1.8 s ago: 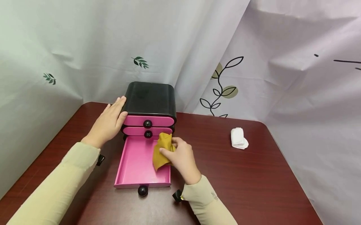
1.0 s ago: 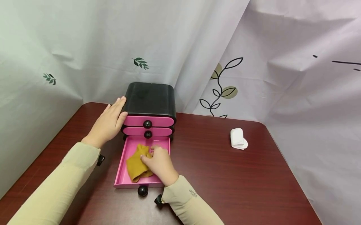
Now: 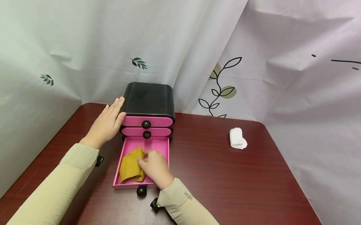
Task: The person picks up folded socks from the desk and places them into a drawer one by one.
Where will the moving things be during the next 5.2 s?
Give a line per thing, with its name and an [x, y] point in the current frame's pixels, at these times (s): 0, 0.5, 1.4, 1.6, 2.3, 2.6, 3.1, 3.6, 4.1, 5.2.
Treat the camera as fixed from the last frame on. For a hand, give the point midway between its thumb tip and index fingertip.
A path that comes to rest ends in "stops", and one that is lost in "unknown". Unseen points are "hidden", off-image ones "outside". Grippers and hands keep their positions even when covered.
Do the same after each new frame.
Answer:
white folded sock: [237, 138] [237, 138] [237, 138] [237, 138] [234, 137] [236, 138] [237, 139] [235, 139] [231, 140] [219, 138]
right hand: [137, 158] [142, 157] [184, 139] [199, 137] [231, 130] [240, 130] [242, 135] [237, 141] [232, 143] [219, 138]

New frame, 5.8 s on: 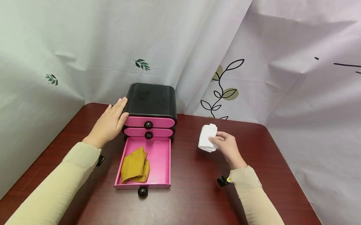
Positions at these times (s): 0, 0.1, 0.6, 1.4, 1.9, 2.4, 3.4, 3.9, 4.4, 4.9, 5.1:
white folded sock: [208, 138] [205, 138] [192, 144] [165, 151] [156, 159] stops
right hand: [209, 137] [206, 137] [193, 143] [167, 149] [157, 155] [155, 157] [154, 158] [146, 175] [142, 196] [142, 201] [141, 201]

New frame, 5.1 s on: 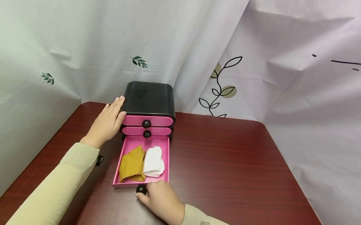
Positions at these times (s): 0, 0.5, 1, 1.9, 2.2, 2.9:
pink drawer with black knob: [142, 163] [144, 159] [147, 155] [145, 150] [147, 148] hidden
right hand: [140, 200] [142, 191] [146, 180] [144, 170] [144, 165] unknown

